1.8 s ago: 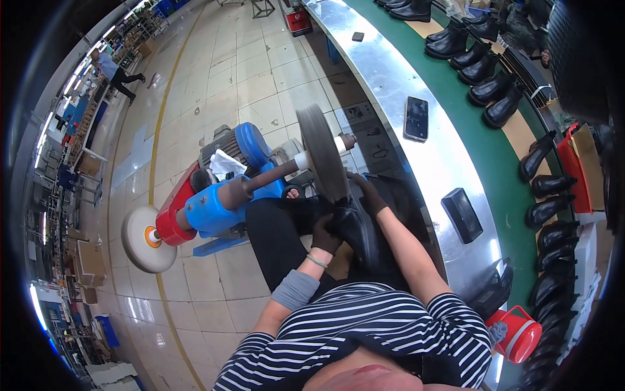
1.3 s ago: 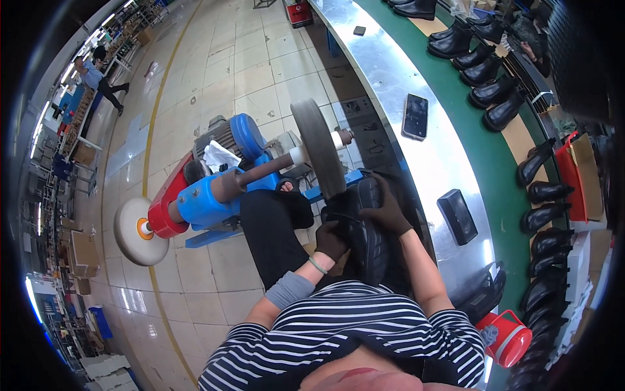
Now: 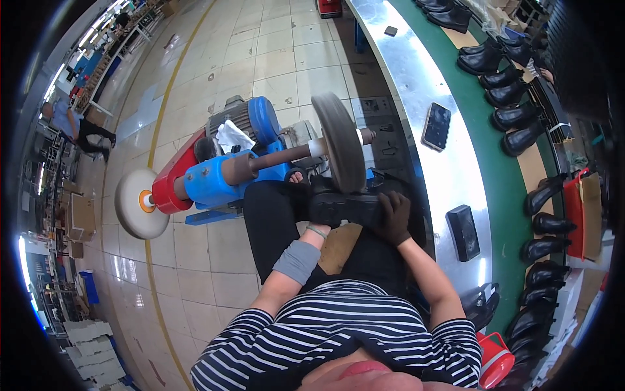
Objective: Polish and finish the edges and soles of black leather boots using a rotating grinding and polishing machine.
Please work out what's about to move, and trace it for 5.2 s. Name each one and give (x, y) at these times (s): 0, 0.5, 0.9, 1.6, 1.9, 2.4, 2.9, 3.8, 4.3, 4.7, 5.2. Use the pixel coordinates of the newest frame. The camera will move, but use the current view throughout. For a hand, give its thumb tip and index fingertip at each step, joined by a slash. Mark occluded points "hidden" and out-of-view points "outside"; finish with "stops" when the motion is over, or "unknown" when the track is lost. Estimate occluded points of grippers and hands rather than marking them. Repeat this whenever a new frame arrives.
black leather ankle boot: (353, 207) (372, 224) (362, 210) (546, 180) stops
black polishing wax block: (463, 233) (463, 233) (463, 233) (463, 233) (467, 226) (479, 187) (357, 200) (362, 199) (358, 199) (379, 194) (474, 235)
left hand: (322, 198)/(325, 189) (343, 202)/(361, 206) (342, 208)/(351, 194) (391, 232)/(403, 233) (381, 222)/(390, 222) (371, 215)/(379, 209) (362, 211)/(367, 201) (367, 210)/(376, 198) (363, 212)/(372, 197) (382, 217)/(390, 192) (384, 227)/(385, 217)
right hand: (372, 218)/(380, 196) (392, 234)/(409, 217) (394, 229)/(409, 188) (511, 198)/(508, 194) (457, 239)/(485, 218) (470, 192)/(470, 191) (348, 218)/(357, 197) (346, 212)/(363, 193) (345, 212)/(362, 192) (371, 209)/(391, 185) (466, 235)/(479, 228)

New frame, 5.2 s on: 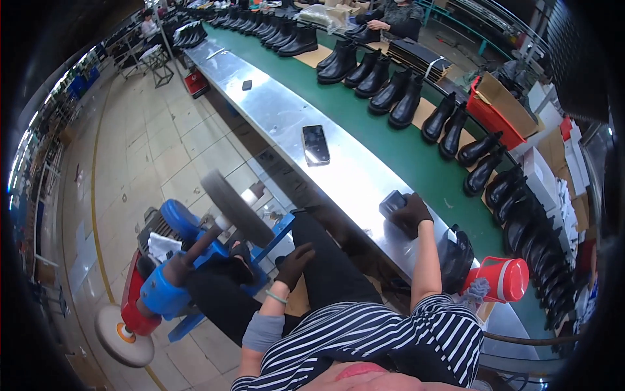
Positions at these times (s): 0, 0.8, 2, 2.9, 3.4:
black leather ankle boot: (405, 103) (407, 109) (290, 247) (299, 268) (296, 271)
left hand: (312, 254)/(311, 245) (301, 254)/(300, 252) (260, 237)/(261, 229) (274, 243)/(269, 241) (271, 249)/(266, 242)
right hand: (392, 212)/(401, 198) (396, 117)/(391, 124) (281, 210)/(268, 217) (270, 212)/(260, 224) (270, 216)/(258, 217)

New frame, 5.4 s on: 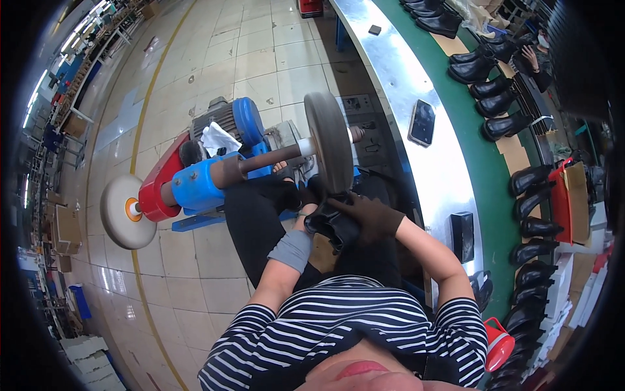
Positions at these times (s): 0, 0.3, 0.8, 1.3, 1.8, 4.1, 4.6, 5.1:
black leather ankle boot: (337, 217) (377, 222) (377, 221) (359, 209) (355, 203) (368, 209) (371, 206) (363, 197)
left hand: (327, 191)/(339, 189) (355, 190)/(360, 185) (340, 236)/(341, 221) (347, 196)/(359, 203) (346, 195)/(362, 199) (360, 196)/(373, 196) (349, 189)/(358, 189) (336, 183)/(347, 181)
right hand: (371, 244)/(352, 197) (394, 268)/(382, 221) (417, 220)/(408, 210) (365, 194)/(361, 189) (366, 186)/(359, 179) (379, 237)/(386, 204) (384, 225)/(382, 199) (373, 210)/(365, 187)

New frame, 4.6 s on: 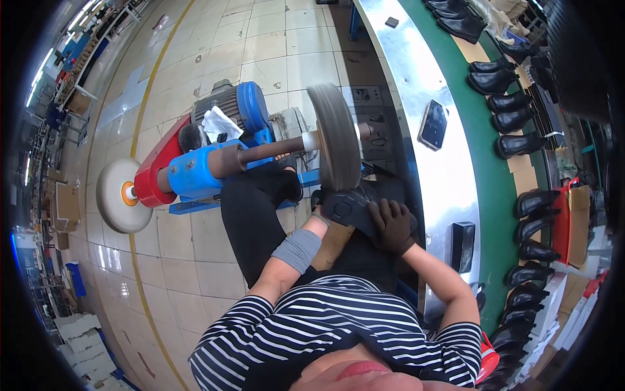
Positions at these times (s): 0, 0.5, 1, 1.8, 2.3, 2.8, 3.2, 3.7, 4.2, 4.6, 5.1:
black leather ankle boot: (359, 211) (351, 199) (366, 205) (329, 201) (436, 177) (537, 181) (533, 186) stops
black leather ankle boot: (519, 145) (519, 145) (519, 145) (519, 145) (519, 145) (519, 145) (519, 145) (526, 158) (529, 174) (367, 221) (347, 221)
left hand: (336, 185)/(346, 185) (322, 177)/(334, 175) (326, 166)/(346, 164) (283, 169)/(280, 159) (348, 202)/(363, 174) (359, 209)/(366, 200) (348, 211)/(350, 213) (341, 216)/(342, 220) (349, 212)/(350, 214) (361, 193)/(361, 193) (332, 185)/(338, 183)
right hand: (374, 230)/(372, 204) (362, 213)/(353, 189) (378, 221)/(385, 204) (358, 221)/(350, 189) (442, 226)/(439, 200) (528, 204)/(517, 190) (494, 171)/(484, 171) (521, 165)/(518, 167) (529, 202)/(532, 194) (389, 182)/(384, 173) (356, 168)/(344, 167)

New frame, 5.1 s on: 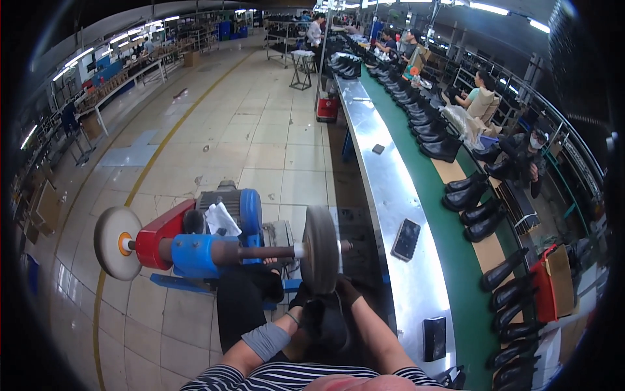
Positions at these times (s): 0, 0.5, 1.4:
right hand: (335, 274)/(325, 274) (367, 274)/(340, 269) (336, 267)/(317, 270)

